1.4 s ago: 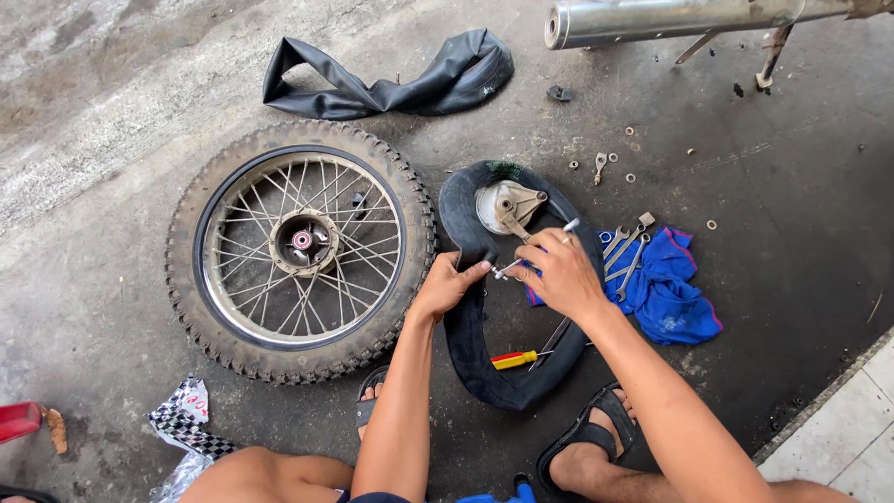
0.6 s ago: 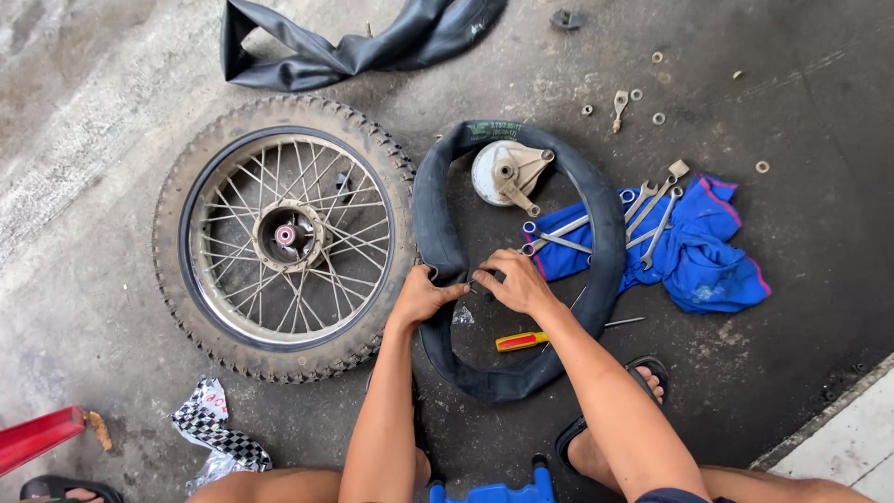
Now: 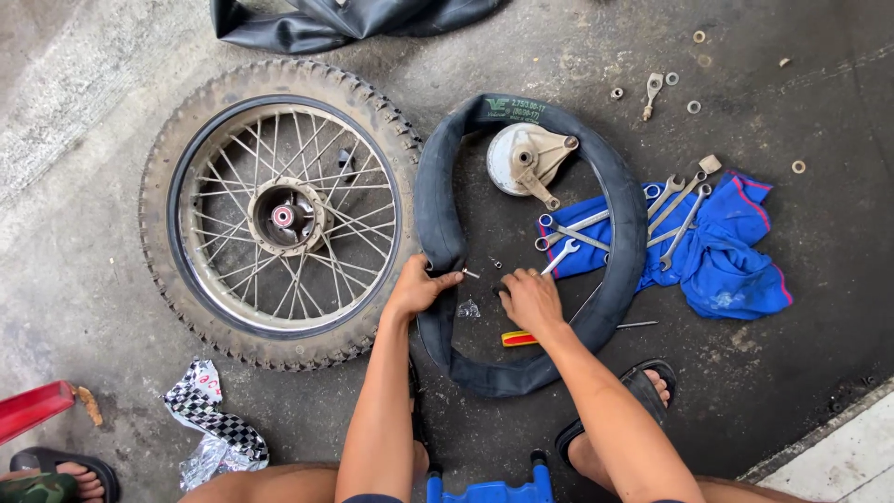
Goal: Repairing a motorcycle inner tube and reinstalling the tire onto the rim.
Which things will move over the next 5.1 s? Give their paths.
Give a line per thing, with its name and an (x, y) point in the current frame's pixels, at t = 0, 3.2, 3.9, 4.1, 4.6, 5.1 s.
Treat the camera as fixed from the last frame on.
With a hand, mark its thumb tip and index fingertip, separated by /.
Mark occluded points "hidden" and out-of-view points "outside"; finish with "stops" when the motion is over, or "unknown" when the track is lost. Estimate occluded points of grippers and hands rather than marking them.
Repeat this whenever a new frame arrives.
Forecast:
black inner tube with green lettering: (531, 246) (317, 213) (272, 197) (269, 200) (230, 218) (252, 225)
left hand: (460, 280)/(453, 267) (161, 295)/(155, 293) (229, 325)/(201, 332) (234, 334)/(210, 345) (139, 339)/(110, 331) (166, 333)/(116, 345)

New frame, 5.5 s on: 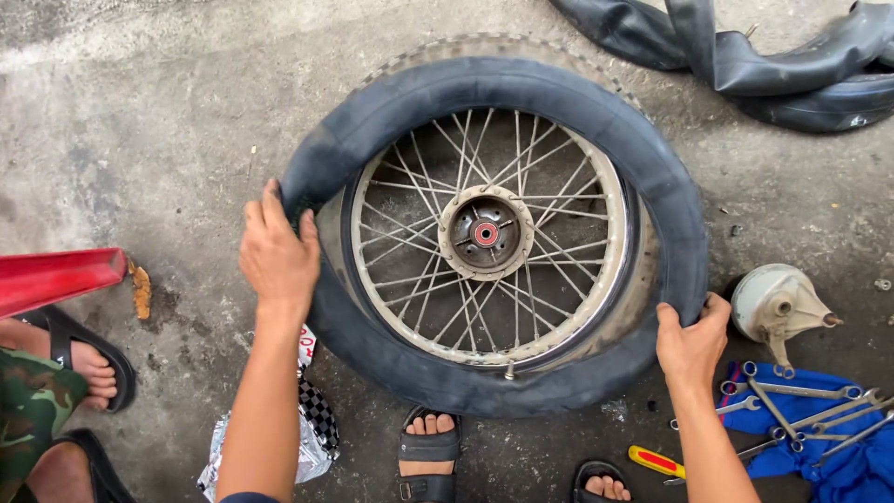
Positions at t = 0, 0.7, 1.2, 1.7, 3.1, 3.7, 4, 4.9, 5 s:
black inner tube with green lettering: (493, 238) (497, 237) (493, 233) (478, 191) (472, 189) (471, 194) (472, 190) (479, 195) (479, 197)
left hand: (305, 214)/(269, 184) (339, 217)/(287, 186) (337, 188)/(296, 142) (433, 308)/(427, 266) (447, 384)/(458, 353) (454, 424)/(464, 384) (464, 337)/(442, 317) (447, 431)/(459, 374) (447, 430)/(452, 385)
right hand: (669, 307)/(702, 298) (655, 298)/(694, 276) (639, 237)/(693, 208) (549, 321)/(556, 303) (496, 410)/(493, 357) (510, 438)/(510, 381) (516, 444)/(515, 383) (500, 448)/(493, 366) (498, 450)/(496, 367)

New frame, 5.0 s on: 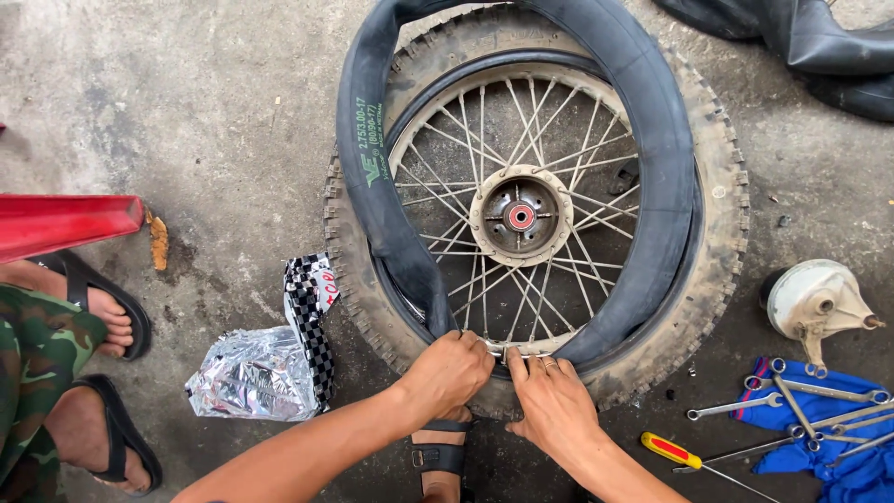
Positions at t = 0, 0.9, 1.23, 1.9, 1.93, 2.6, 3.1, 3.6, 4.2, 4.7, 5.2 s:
black inner tube with green lettering: (515, 168) (517, 177) (511, 177) (508, 178) (508, 179) (510, 177) (549, 166) (559, 210) (532, 233) (523, 224) (524, 223)
spoked motorcycle wheel with knobby tire: (520, 217) (520, 220) (518, 222) (520, 226) (519, 227) (519, 226) (513, 225) (505, 228) (513, 234) stops
left hand: (464, 405)/(473, 361) (474, 383)/(475, 364) (457, 407)/(458, 381) (463, 398)/(467, 373) (463, 396)/(466, 376) (456, 385)/(467, 369) (330, 295)/(385, 276) (368, 177)/(299, 135) (429, 85)/(437, 50) (476, 108)/(478, 67) (478, 108)/(476, 70)
right hand: (514, 429)/(519, 346) (517, 434)/(530, 378) (526, 428)/(532, 384) (528, 435)/(519, 376) (527, 435)/(515, 374) (513, 429)/(515, 375) (442, 396)/(438, 361) (536, 277)/(535, 248) (520, 67)/outside (541, 59)/(542, 16) (539, 59)/(519, 8)

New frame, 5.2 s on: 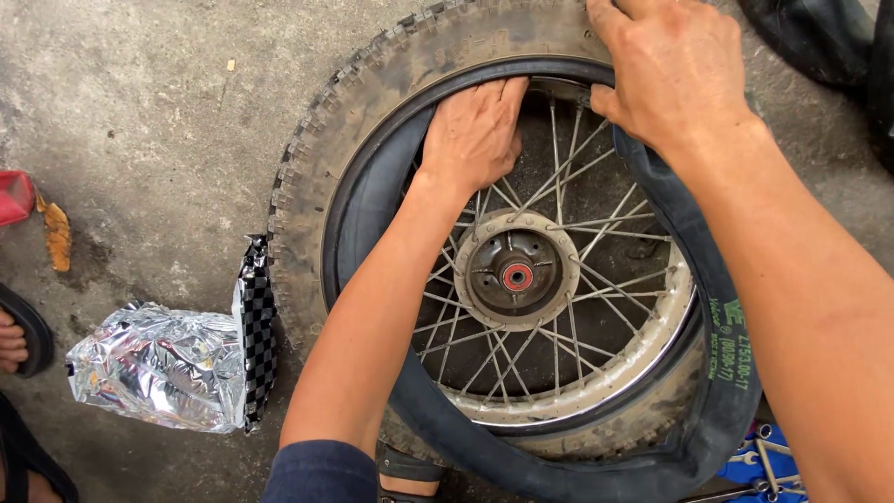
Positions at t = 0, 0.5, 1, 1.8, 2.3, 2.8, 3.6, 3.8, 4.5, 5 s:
black inner tube with green lettering: (550, 293) (551, 290) (557, 287) (566, 279) (567, 279) (570, 279) (565, 284) (566, 279) (576, 282) (575, 282)
left hand: (508, 126)/(516, 78) (510, 124)/(522, 72) (510, 122)/(529, 64) (497, 109)/(506, 64) (503, 116)/(507, 79) (515, 126)/(505, 94) (498, 108)/(502, 78) (500, 102)/(508, 72) (503, 91)/(508, 81) (506, 87)/(510, 86)
right hand: (609, 84)/(601, 7) (564, 122)/(568, 96) (540, 146)/(568, 76) (527, 137)/(542, 75) (521, 126)/(529, 71) (548, 150)/(540, 128) (548, 156)/(546, 136) (562, 147)/(547, 122) (553, 120)/(548, 98) (557, 132)/(542, 103)

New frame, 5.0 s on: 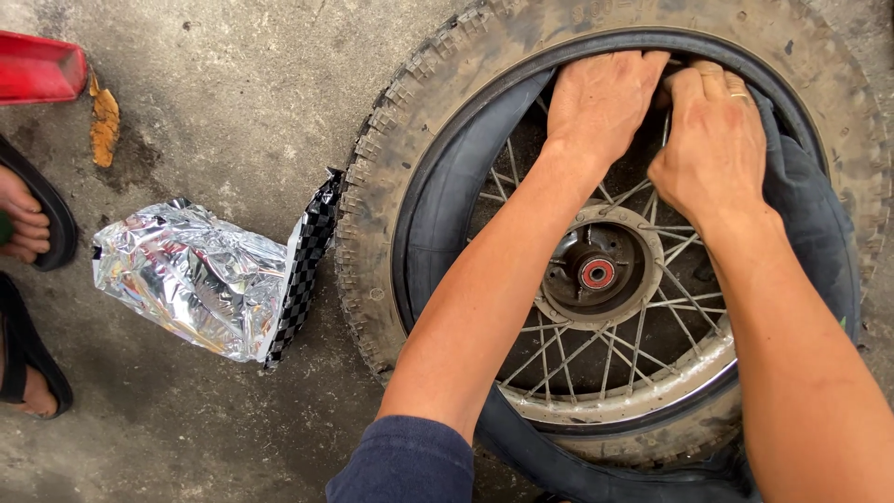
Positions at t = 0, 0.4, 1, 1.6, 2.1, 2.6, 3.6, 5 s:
black inner tube with green lettering: (631, 291) (626, 298) (659, 349) (660, 312) (667, 290) (701, 303) (646, 290) (646, 290)
spoked motorcycle wheel with knobby tire: (596, 270) (594, 263) (591, 270) (606, 296) (600, 289) (605, 310) (596, 341) (593, 333)
left hand: (641, 69)/(646, 69) (615, 97)/(634, 80) (574, 199)/(580, 144) (495, 345)/(497, 308) (516, 382)/(491, 340) (555, 475)/(549, 400) (449, 473)/(454, 451) (450, 464)/(454, 446)
right hand: (684, 130)/(679, 95) (533, 329)/(573, 249) (476, 452)/(491, 391) (645, 487)/(642, 460) (675, 453)/(691, 450) (715, 447)/(720, 443) (458, 348)/(464, 340) (469, 334)/(472, 330)

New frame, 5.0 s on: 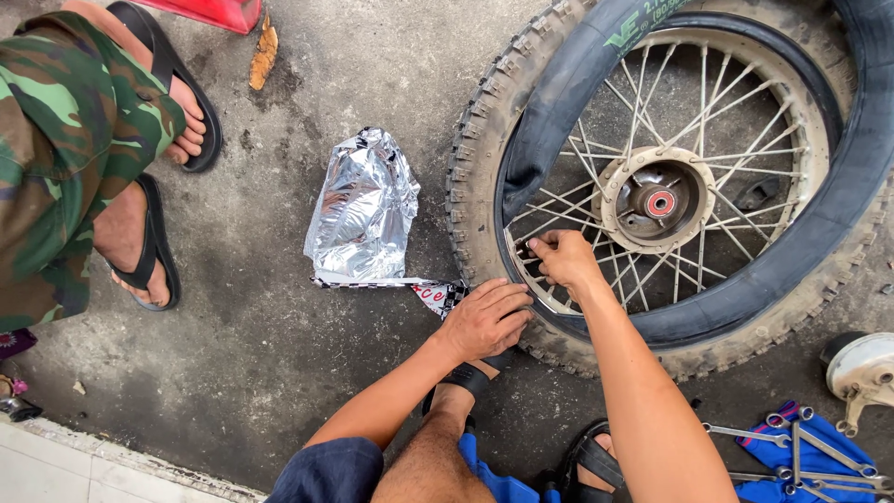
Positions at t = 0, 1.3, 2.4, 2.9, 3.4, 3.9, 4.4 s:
left hand: (527, 322)/(530, 311) (527, 321)/(533, 310) (528, 320)/(532, 310) (530, 334)/(535, 311) (493, 285)/(507, 282) (485, 275)/(503, 270) (480, 277)/(499, 270)
right hand: (535, 246)/(536, 247) (523, 251)/(525, 250) (531, 247)/(532, 258) (541, 236)/(545, 229) (525, 221)/(529, 212) (522, 220)/(534, 221) (514, 222)/(517, 221)

